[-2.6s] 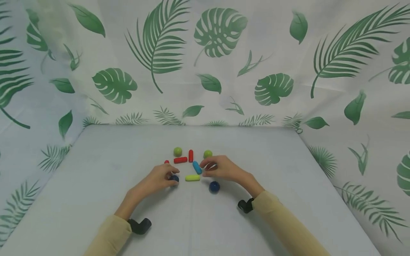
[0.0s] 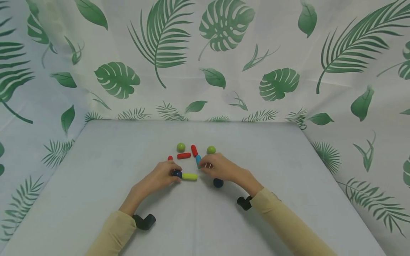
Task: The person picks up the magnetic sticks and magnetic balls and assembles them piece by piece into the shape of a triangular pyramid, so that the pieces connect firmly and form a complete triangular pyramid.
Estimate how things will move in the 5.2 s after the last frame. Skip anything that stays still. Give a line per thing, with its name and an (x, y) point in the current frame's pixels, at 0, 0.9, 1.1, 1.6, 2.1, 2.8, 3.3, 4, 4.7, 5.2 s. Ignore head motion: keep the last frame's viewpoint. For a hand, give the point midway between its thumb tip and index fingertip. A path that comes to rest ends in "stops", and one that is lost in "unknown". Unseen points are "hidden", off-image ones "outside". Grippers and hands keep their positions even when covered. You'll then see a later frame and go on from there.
dark blue magnetic ball: (218, 183) (218, 182) (219, 184) (216, 180) (212, 180) (212, 181) (206, 179) (202, 177) (198, 188) (193, 192)
yellow magnetic stick: (190, 176) (189, 175) (189, 176) (189, 175) (189, 176) (189, 175) (189, 176) (189, 176) (187, 181) (185, 184)
right hand: (207, 168) (223, 183) (224, 185) (221, 181) (217, 181) (217, 182) (211, 178) (207, 176) (204, 188) (200, 181)

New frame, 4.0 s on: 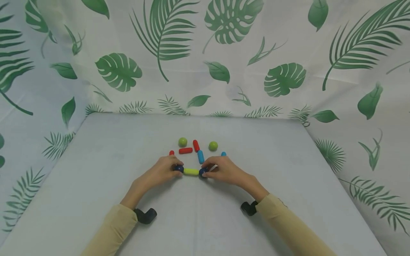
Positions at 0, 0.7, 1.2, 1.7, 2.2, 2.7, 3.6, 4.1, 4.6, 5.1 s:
dark blue magnetic ball: (204, 173) (200, 184) (195, 188) stops
yellow magnetic stick: (192, 172) (189, 177) stops
light blue magnetic stick: (201, 157) (201, 157) (201, 157) (200, 157) (201, 155) (200, 157) (190, 167) stops
right hand: (209, 172) (206, 184) (203, 177) (208, 155) (207, 155) (207, 157) (199, 167) (204, 158) (217, 148) (225, 145)

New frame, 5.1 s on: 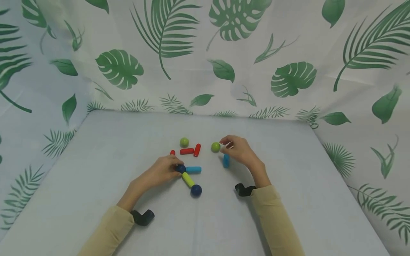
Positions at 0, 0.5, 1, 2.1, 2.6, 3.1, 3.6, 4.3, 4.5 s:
dark blue magnetic ball: (181, 169) (181, 169) (182, 169) (181, 168) (181, 169) (183, 171) (186, 177) stops
dark blue magnetic ball: (196, 191) (196, 191) (196, 191) (200, 187) (202, 185) (206, 183) (212, 182) stops
yellow magnetic stick: (188, 179) (188, 179) (188, 179) (190, 178) (191, 177) (194, 178) (199, 179) stops
light blue magnetic stick: (226, 161) (226, 161) (226, 161) (226, 161) (226, 161) (226, 162) (228, 164) (219, 165) (215, 168)
green magnetic ball: (216, 147) (215, 149) (210, 157) (205, 164) (205, 163) (204, 161) stops
left hand: (189, 169) (188, 170) (189, 169) (189, 170) (189, 170) (192, 172) (196, 179) stops
right hand: (228, 146) (221, 150) (216, 156) (213, 162) (226, 152) (234, 155) (231, 159) (222, 160) (218, 163)

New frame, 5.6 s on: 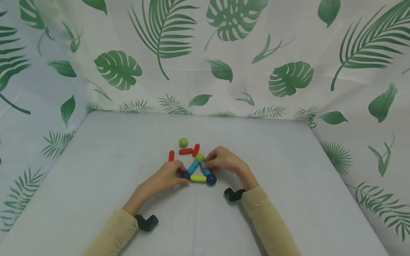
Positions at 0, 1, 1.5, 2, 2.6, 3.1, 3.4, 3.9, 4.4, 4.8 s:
red magnetic stick: (186, 151) (186, 151) (186, 151) (190, 151) (196, 150) (206, 155) stops
left hand: (196, 178) (201, 175) (194, 151) (196, 154) (205, 151) (214, 156) (214, 158) (209, 153) (206, 147) (204, 148)
right hand: (210, 165) (219, 171) stops

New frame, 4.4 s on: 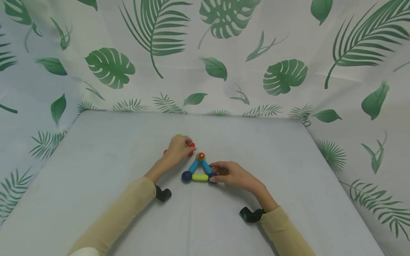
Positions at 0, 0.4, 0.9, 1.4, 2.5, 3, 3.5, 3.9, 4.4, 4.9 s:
dark blue magnetic ball: (186, 176) (186, 176) (186, 176) (186, 176) (186, 176) (186, 177) (185, 175) (184, 167) (182, 157) (182, 157)
dark blue magnetic ball: (213, 178) (213, 178) (213, 178) (213, 177) (213, 177) (212, 178) (210, 180) (206, 183) (197, 178) (197, 178)
yellow magnetic stick: (200, 178) (200, 178) (200, 178) (200, 178) (200, 178) (200, 178) (198, 178) (194, 176) (189, 168) (189, 169)
light blue magnetic stick: (194, 166) (194, 166) (194, 166) (194, 166) hidden hidden hidden (198, 163) (196, 158) (196, 158)
green magnetic ball: (201, 157) (201, 157) (201, 157) (201, 157) (201, 157) (201, 157) (201, 157) (209, 159) (208, 156) (207, 156)
red magnetic stick: (192, 149) (193, 147) (191, 150) (192, 162) (193, 167) (192, 167) (191, 166) (192, 162) (190, 154) (190, 154)
left hand: (201, 146) (199, 147) (198, 151) (199, 163) (200, 169) (196, 173) (194, 173) (194, 167) (192, 158) (192, 157)
right hand: (216, 172) (216, 173) (217, 173) (216, 172) (216, 172) (215, 172) (215, 173) (219, 167) (212, 157) (210, 156)

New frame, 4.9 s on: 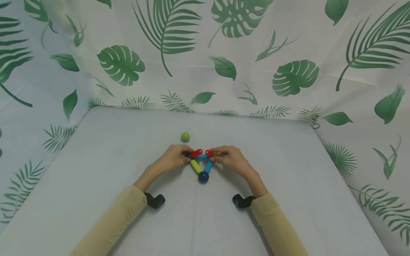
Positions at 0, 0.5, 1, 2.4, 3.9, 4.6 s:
red magnetic stick: hidden hidden (173, 154) (202, 165) (203, 165) (206, 165)
left hand: (199, 156) (192, 150) (182, 150) (210, 161) (204, 156) (201, 159)

